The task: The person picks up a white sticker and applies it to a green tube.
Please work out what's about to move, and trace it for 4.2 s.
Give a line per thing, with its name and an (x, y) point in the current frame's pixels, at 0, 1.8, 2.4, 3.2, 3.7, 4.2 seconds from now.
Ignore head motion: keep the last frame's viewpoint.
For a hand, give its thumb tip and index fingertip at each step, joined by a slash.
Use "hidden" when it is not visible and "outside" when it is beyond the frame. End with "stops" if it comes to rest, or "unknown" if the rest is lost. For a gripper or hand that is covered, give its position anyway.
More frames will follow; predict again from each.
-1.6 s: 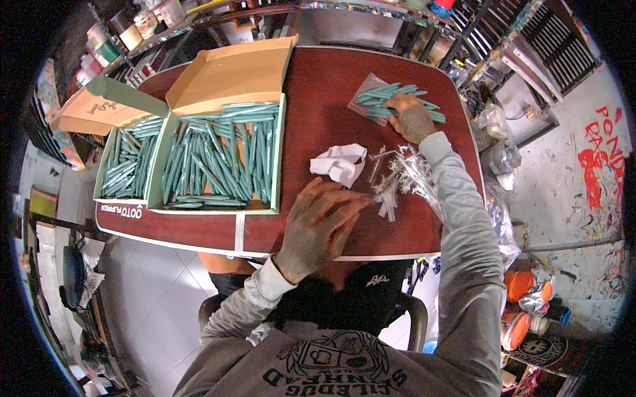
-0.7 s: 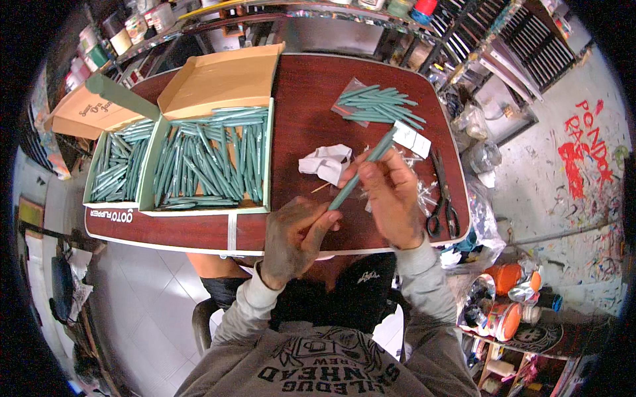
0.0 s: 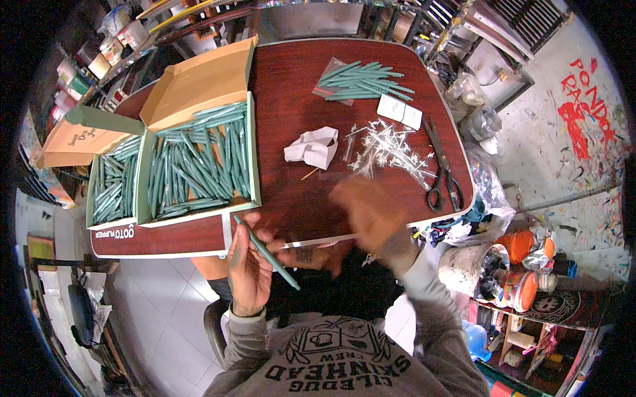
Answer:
green pen-shaped tube: (266, 253) (290, 215) (281, 219) (285, 223) stops
white cloth: (312, 148) (311, 125) (344, 190) (313, 228) (313, 233) (310, 235)
left hand: (236, 231)/(259, 220) (304, 221)/(285, 200) (286, 220)/(282, 210) (289, 234)/(298, 209) (288, 238)/(299, 212) (288, 232)/(298, 213)
right hand: (349, 212)/(343, 197) (319, 120)/(323, 108) (339, 199)/(340, 183) (325, 235)/(306, 230) (324, 237)/(304, 228) (321, 239)/(304, 235)

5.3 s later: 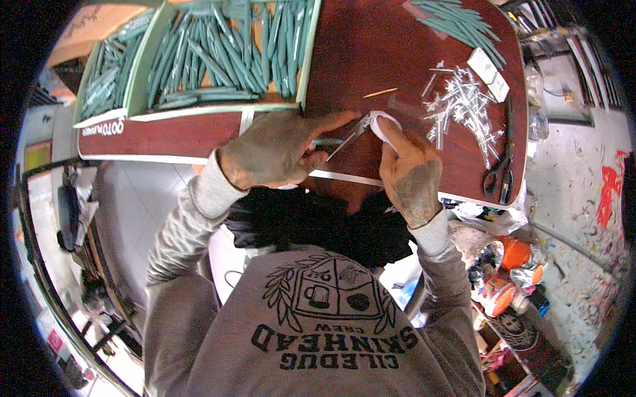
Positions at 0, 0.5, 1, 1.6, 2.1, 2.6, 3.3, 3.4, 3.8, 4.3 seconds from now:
green pen-shaped tube: (324, 142) (350, 118) (339, 112) (258, 158) (314, 148) (312, 145) (283, 183) (279, 191) (281, 214) (277, 219)
white cloth: (383, 125) outside (365, 20) stops
clear sticker strip with white lettering: (355, 134) (355, 134) (355, 134) (328, 141) (332, 142) (344, 146) (345, 187) (342, 184) (356, 199) (349, 205)
left hand: (319, 156)/(354, 111) (366, 129)/(351, 113) (348, 116)/(337, 111) (283, 157)/(274, 151) (312, 154)/(319, 134) (325, 151)/(317, 134) (333, 186)/(337, 181) (336, 191)/(336, 183) (341, 201)/(333, 195) (338, 211)/(326, 203)
right hand: (394, 142)/(386, 124) outside (385, 99)/(380, 84) (349, 145)/(353, 136) (344, 149)/(345, 132) (360, 153)/(360, 140) (371, 214)/(390, 177) (387, 206)/(391, 171) (372, 211)/(364, 198) (364, 220)/(357, 206)

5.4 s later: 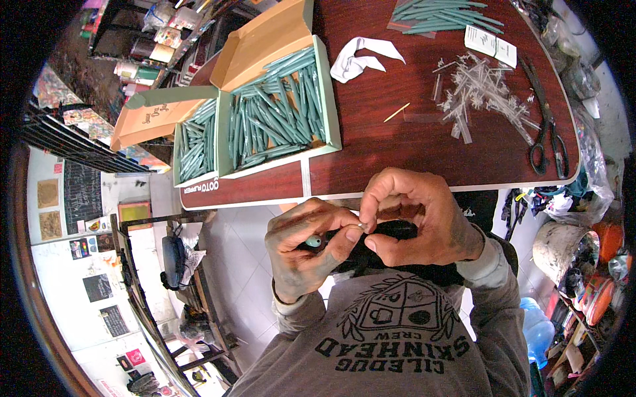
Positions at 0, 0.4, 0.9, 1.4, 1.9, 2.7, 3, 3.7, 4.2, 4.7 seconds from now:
green pen-shaped tube: (313, 241) (314, 240) (314, 242) (320, 245) (325, 248) (322, 253) (332, 260) (303, 244) (305, 242) (311, 240)
clear sticker strip with white lettering: (363, 226) (364, 225) (364, 225) (367, 224) (369, 226) (367, 227) (364, 223) (356, 213) (356, 211) (357, 206)
left hand: (358, 229)/(354, 219) (359, 227)/(353, 218) (357, 229)/(352, 219) (361, 231)/(357, 218) (367, 233)/(364, 218) (365, 234)/(361, 220) (371, 239)/(371, 227) (351, 217)/(342, 203) stops
right hand: (375, 243)/(371, 219) (375, 235)/(373, 218) (374, 236)/(374, 220) (377, 237)/(376, 216) (374, 240)/(377, 212) (375, 237)/(375, 218) (376, 246)/(380, 219) (369, 217)/(378, 201) (371, 211)/(379, 196) (374, 214)/(374, 202)

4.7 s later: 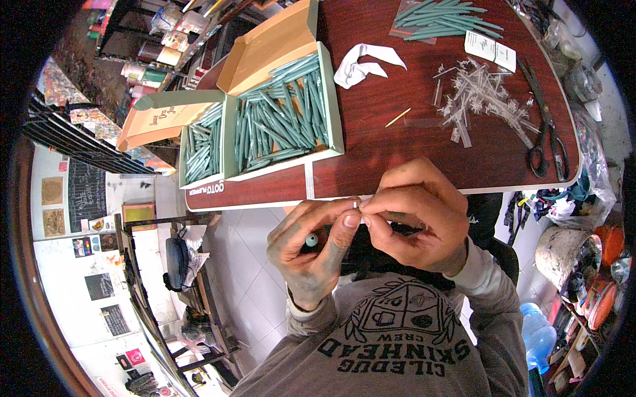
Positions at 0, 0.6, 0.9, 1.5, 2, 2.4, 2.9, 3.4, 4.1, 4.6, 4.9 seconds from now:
green pen-shaped tube: (312, 239) (324, 245) (322, 243) (319, 249) (317, 253) (315, 247) (319, 246) (310, 241) (299, 227) (303, 230) (301, 233)
clear sticker strip with white lettering: (357, 206) (366, 204) (363, 201) (366, 210) (366, 224) (365, 220) (370, 220) (353, 201) (373, 201) stops
left hand: (354, 216)/(345, 200) (362, 217)/(356, 202) (361, 216)/(353, 198) (365, 219)/(351, 191) (366, 229)/(362, 209) (366, 232)/(353, 202) (368, 228)/(361, 209) (354, 210)/(345, 195) (353, 208)/(343, 187) (361, 202)/(351, 193) (358, 207)/(346, 191)
right hand: (373, 214)/(373, 203) (373, 213)/(382, 202) (379, 208)/(382, 199) (377, 216)/(384, 204) (371, 226)/(382, 217) (372, 222)/(381, 212) (377, 220)/(389, 202) (370, 218)/(369, 188) (384, 209)/(389, 201) stops

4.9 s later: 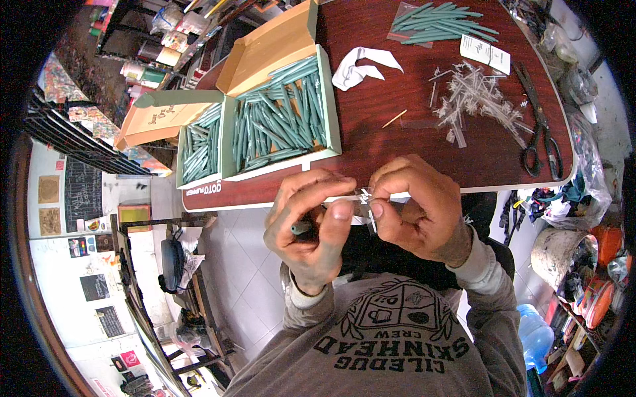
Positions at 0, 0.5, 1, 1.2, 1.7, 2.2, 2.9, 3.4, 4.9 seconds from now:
green pen-shaped tube: (300, 228) (308, 229) (299, 223) (297, 228) (337, 208) (387, 282) (354, 159) (364, 168) (264, 172)
clear sticker strip with white lettering: (367, 200) (360, 187) (354, 198) (356, 201) (402, 165) (419, 174) (392, 179) (379, 200) (280, 172)
left hand: (355, 203)/(344, 188) (356, 203)/(345, 192) (346, 203)/(335, 191) (344, 204)/(333, 193) (317, 196)/(343, 181) (376, 300)/(381, 293) (370, 206)/(343, 189) (359, 212)/(344, 199) (231, 168)/(258, 145)
right hand: (375, 208)/(381, 199) (369, 206)/(371, 185) (369, 205)/(371, 194) (369, 203)/(375, 195) (418, 169)/(409, 166) (425, 156)/(415, 149) (403, 177)/(385, 179) (383, 199)/(377, 204) (291, 191)/(294, 185)

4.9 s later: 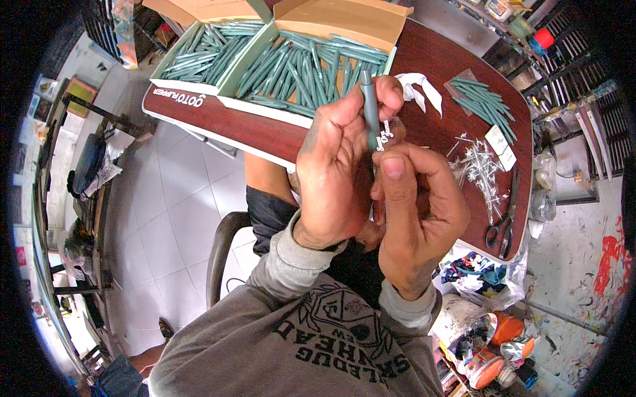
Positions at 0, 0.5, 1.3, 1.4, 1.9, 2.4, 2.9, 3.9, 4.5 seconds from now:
green pen-shaped tube: (372, 124) (372, 122) (380, 122) (381, 122) (382, 123) (383, 126) (388, 123) (385, 118) (383, 119)
clear sticker strip with white lettering: (385, 136) (377, 124) (382, 123) (382, 123) (385, 123) (385, 128) (390, 125) (391, 129) (382, 132)
left hand: (327, 91)/(391, 98) (311, 101)/(392, 90) (325, 103)/(396, 87) (326, 104)/(398, 88) (322, 98)/(409, 94) (313, 92)/(420, 106) (339, 89)/(429, 97) (375, 110)/(416, 109) (367, 107)/(415, 103)
right hand: (389, 160)/(385, 156) (387, 146)/(380, 150) (389, 149)/(386, 151) (390, 149)/(386, 153) (393, 148)/(388, 153) (392, 152)/(390, 153) (395, 152)/(392, 155) (387, 149)/(393, 149) (387, 147)/(388, 163)

